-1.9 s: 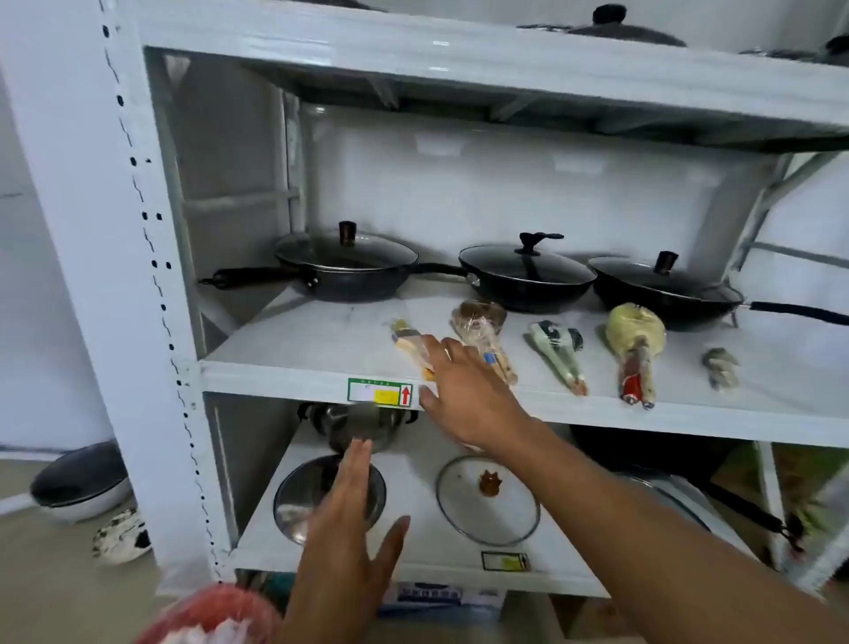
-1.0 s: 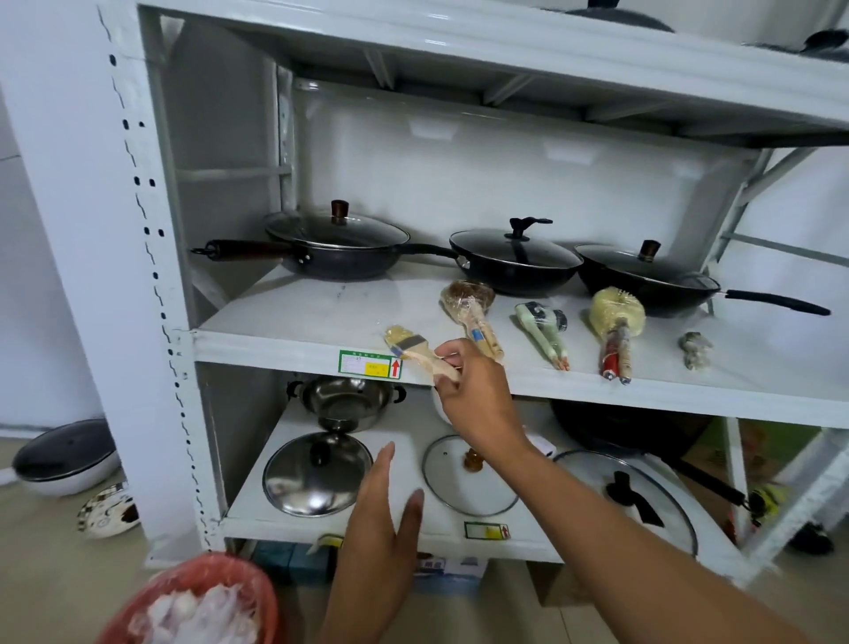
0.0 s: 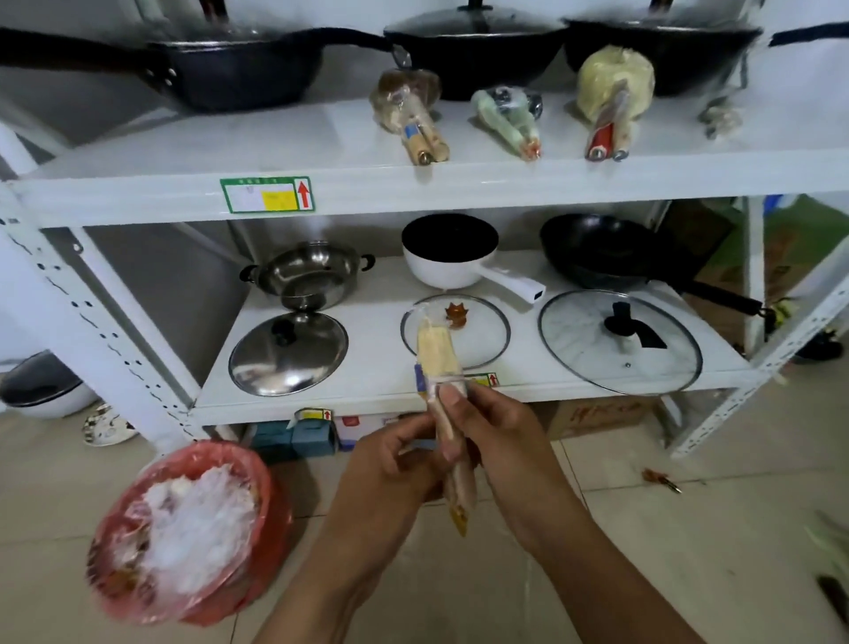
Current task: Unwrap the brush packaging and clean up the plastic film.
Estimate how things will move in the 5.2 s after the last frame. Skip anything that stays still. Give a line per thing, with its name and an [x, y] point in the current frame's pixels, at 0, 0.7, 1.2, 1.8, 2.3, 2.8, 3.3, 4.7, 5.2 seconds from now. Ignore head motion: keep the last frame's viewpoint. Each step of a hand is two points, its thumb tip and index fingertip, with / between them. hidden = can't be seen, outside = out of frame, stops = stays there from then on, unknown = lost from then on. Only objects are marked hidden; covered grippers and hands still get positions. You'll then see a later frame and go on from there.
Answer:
pair of flat paint brushes: [446, 405] [436, 397] [439, 396] [439, 401] [449, 397] [438, 394] [424, 402] [413, 410] [416, 413]
clear plastic film of the flat brushes: [444, 402] [433, 410] [432, 422] [434, 419] [443, 418] [429, 418] [415, 425] [401, 426] [397, 434]
left hand: [453, 445]/[467, 422] [423, 425]/[435, 430] [403, 423]/[421, 434] [422, 428]/[422, 428] [432, 444]/[429, 452] [408, 410]/[420, 430] [396, 413]/[408, 430] [380, 395]/[384, 394] [375, 392]/[374, 379]
right hand: [446, 386]/[427, 393] [437, 390]/[423, 376] [440, 387]/[430, 377] [438, 387]/[436, 385] [449, 378]/[453, 374] [439, 381]/[440, 373] [431, 396]/[420, 380] [415, 400]/[413, 386] [413, 407]/[411, 386]

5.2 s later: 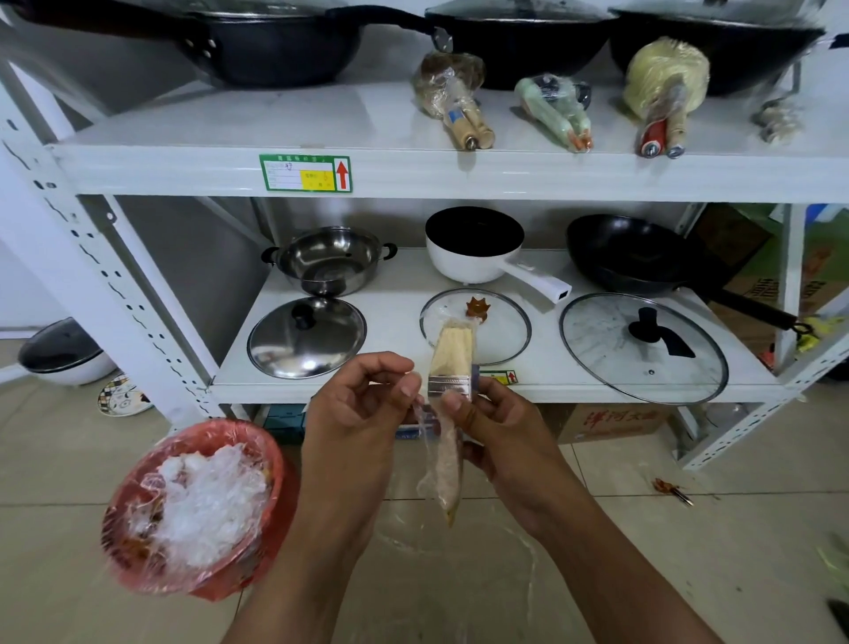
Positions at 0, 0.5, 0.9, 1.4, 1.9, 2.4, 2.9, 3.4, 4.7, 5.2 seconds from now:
pair of flat paint brushes: [448, 405] [463, 408] [455, 410] [455, 404] [448, 412] [439, 428] [449, 417] [464, 405] [470, 400] [462, 403]
clear plastic film of the flat brushes: [430, 425] [440, 427] [424, 428] [417, 427] [407, 442] [396, 439] [408, 442] [424, 418] [413, 412] [404, 417]
left hand: [410, 381]/[410, 367] [429, 387]/[443, 420] [402, 378]/[399, 410] [387, 363]/[384, 395] [379, 352]/[421, 403] [354, 350]/[357, 361] [353, 346]/[384, 372] [405, 374]/[394, 405] [327, 359]/[336, 376] [297, 358]/[304, 366]
right hand: [447, 398]/[442, 377] [449, 404]/[433, 387] [442, 412]/[429, 391] [442, 411]/[435, 382] [434, 425]/[413, 406] [422, 443]/[402, 417] [428, 424]/[420, 397] [446, 402]/[440, 394] [451, 391]/[440, 388] [465, 372]/[442, 403]

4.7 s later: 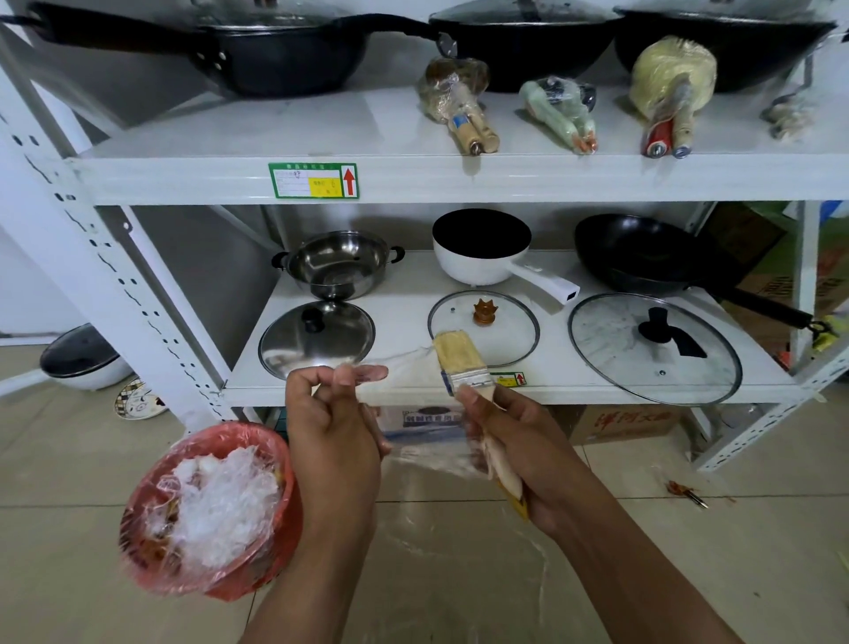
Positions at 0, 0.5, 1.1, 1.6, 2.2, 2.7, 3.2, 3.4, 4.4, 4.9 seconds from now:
pair of flat paint brushes: [478, 402] [470, 406] [467, 401] [464, 401] [491, 398] [494, 400] [512, 401] [497, 411] [485, 417] [454, 416]
clear plastic film of the flat brushes: [421, 414] [412, 420] [423, 442] [403, 425] [438, 419] [445, 419] [428, 399] [433, 412] [418, 400] [385, 418]
left hand: [336, 363]/[345, 379] [307, 362]/[314, 370] [391, 357]/[422, 395] [327, 353]/[354, 357] [459, 418]/[422, 458] [411, 392]/[435, 416] [384, 387]/[420, 383] [404, 398]/[427, 405] [433, 399]/[447, 381] [384, 397]/[401, 421]
right hand: [458, 394]/[447, 391] [472, 375]/[449, 406] [473, 374]/[450, 407] [462, 382]/[448, 411] [462, 386]/[457, 399] [467, 393]/[458, 381] [474, 389]/[470, 392] [456, 397]/[451, 417] [431, 422]/[429, 427] [410, 416]/[398, 420]

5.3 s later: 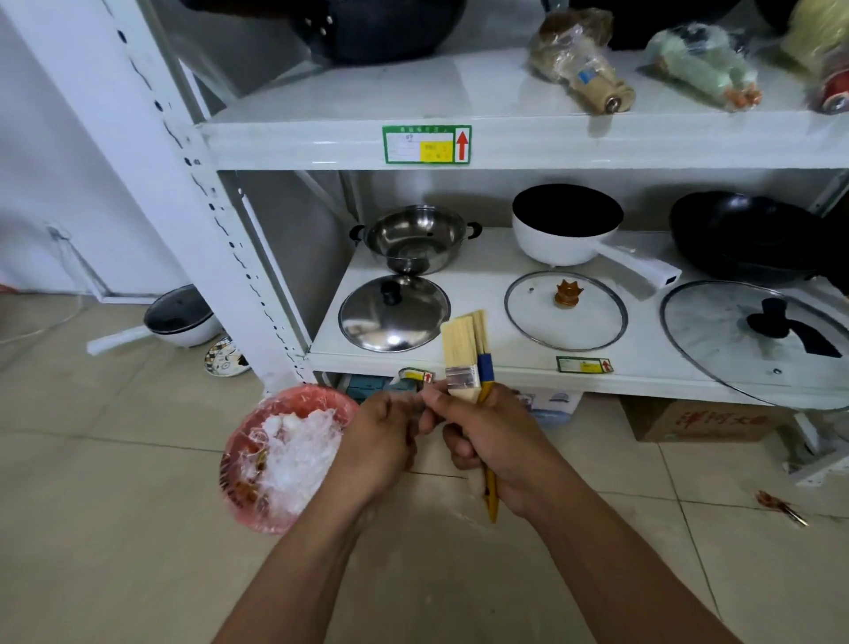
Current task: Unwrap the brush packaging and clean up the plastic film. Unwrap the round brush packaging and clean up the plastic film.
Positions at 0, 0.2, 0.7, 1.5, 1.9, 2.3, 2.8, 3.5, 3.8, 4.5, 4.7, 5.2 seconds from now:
pair of flat paint brushes: [472, 393] [432, 399] [400, 403] [419, 402] [493, 402] [507, 369] [528, 332] [482, 26] [479, 69] [488, 81] stops
pair of round wooden-handled brushes: [580, 58] [580, 58] [580, 58] [580, 58] [580, 58] [580, 58] [580, 58] [580, 58] [580, 58] [578, 66] [580, 66] [603, 65]
clear plastic film of the round brushes: [573, 52] [573, 52] [573, 52] [573, 52] [573, 52] [573, 52] [573, 52] [573, 52] [573, 52] [572, 55] [574, 57] [594, 35]
left hand: [412, 391]/[425, 429] [351, 417]/[377, 425] [269, 407]/[290, 411] [390, 367]/[405, 382] [490, 386]/[499, 377] [506, 340]/[510, 337] [533, 294]/[534, 306] [479, 85]/[440, 49] [456, 83]/[423, 47] [449, 89]/[432, 69] [472, 107]/[454, 89] [538, 142]/[527, 119]
right hand: [433, 393]/[423, 403] [391, 404]/[384, 419] [360, 415]/[356, 429] [375, 419]/[376, 430] [444, 426]/[450, 426] [538, 408]/[499, 429] [550, 392]/[532, 382] [481, 35]/[480, 73] [482, 52]/[500, 61] [581, 37]/[602, 8] [565, 84]/[603, 72] [601, 92]/[624, 77]

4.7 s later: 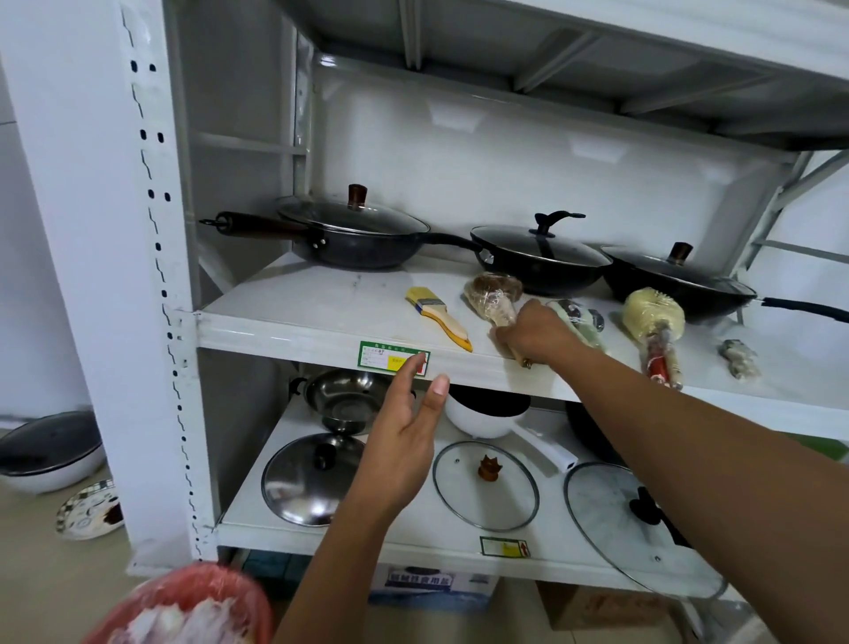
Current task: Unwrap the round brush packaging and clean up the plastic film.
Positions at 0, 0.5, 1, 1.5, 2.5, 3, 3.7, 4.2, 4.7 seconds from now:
pair of round wooden-handled brushes: [500, 309] [517, 326] [505, 568] [467, 568] [452, 574] [460, 561] [468, 569] [454, 574] [445, 582]
clear plastic film of the round brushes: [496, 303] [511, 307] [503, 525] [463, 535] [445, 541] [455, 537] [448, 567] [433, 561] [424, 569]
left hand: [443, 377]/[425, 345] [488, 416]/[479, 390] [538, 628]/[509, 625] [470, 608]/[480, 621] [421, 588]/[428, 614] [475, 612]/[451, 612] [429, 604]/[422, 590] [416, 586]/[419, 601] [416, 568]/[432, 591]
right hand: [493, 332]/[518, 327] [522, 364]/[534, 352] outside outside [485, 630]/[453, 633] [488, 616]/[460, 617] [468, 621]/[468, 609] [457, 632]/[458, 616] outside/[446, 625]

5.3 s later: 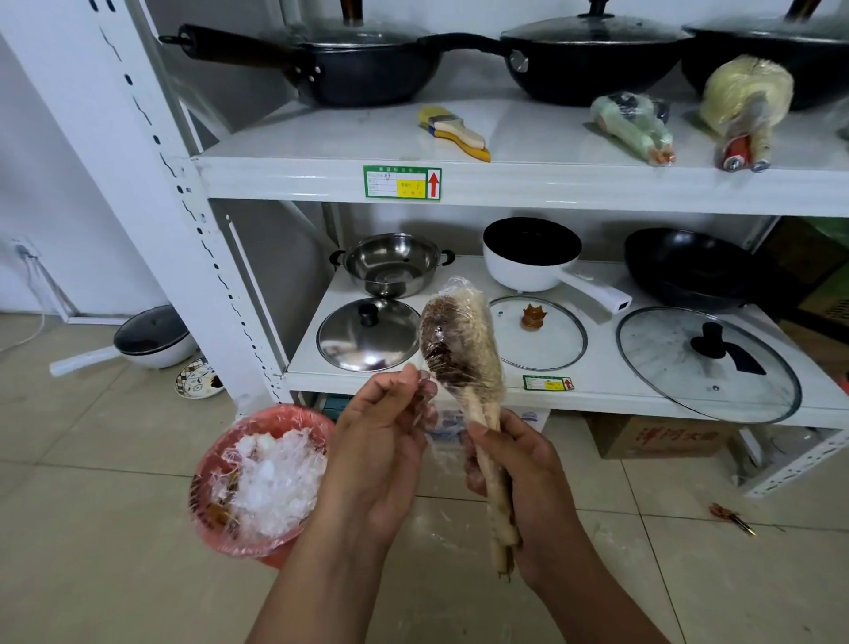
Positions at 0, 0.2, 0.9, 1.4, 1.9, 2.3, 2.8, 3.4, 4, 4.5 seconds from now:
pair of round wooden-handled brushes: [476, 393] [478, 393] [474, 401] [476, 396] [484, 403] [490, 403] [502, 403] [513, 428] [501, 431] [510, 429]
clear plastic film of the round brushes: [451, 382] [451, 383] [448, 395] [443, 397] [445, 408] [449, 408] [463, 400] [483, 414] [463, 434] [456, 428]
left hand: [417, 376]/[410, 384] [407, 370]/[403, 381] [408, 360]/[426, 381] [382, 362]/[388, 368] [405, 384]/[406, 390] [384, 371]/[394, 367] [448, 370]/[431, 389] [436, 377]/[434, 397] [435, 361]/[427, 418] [404, 351]/[413, 387]
right hand: [470, 428]/[460, 413] [473, 428]/[465, 410] [471, 442]/[467, 427] [479, 440]/[477, 419] [491, 447]/[501, 436] [495, 445]/[501, 425] [493, 434]/[493, 425] [483, 455]/[479, 428] [480, 459]/[469, 442] [483, 454]/[482, 430]

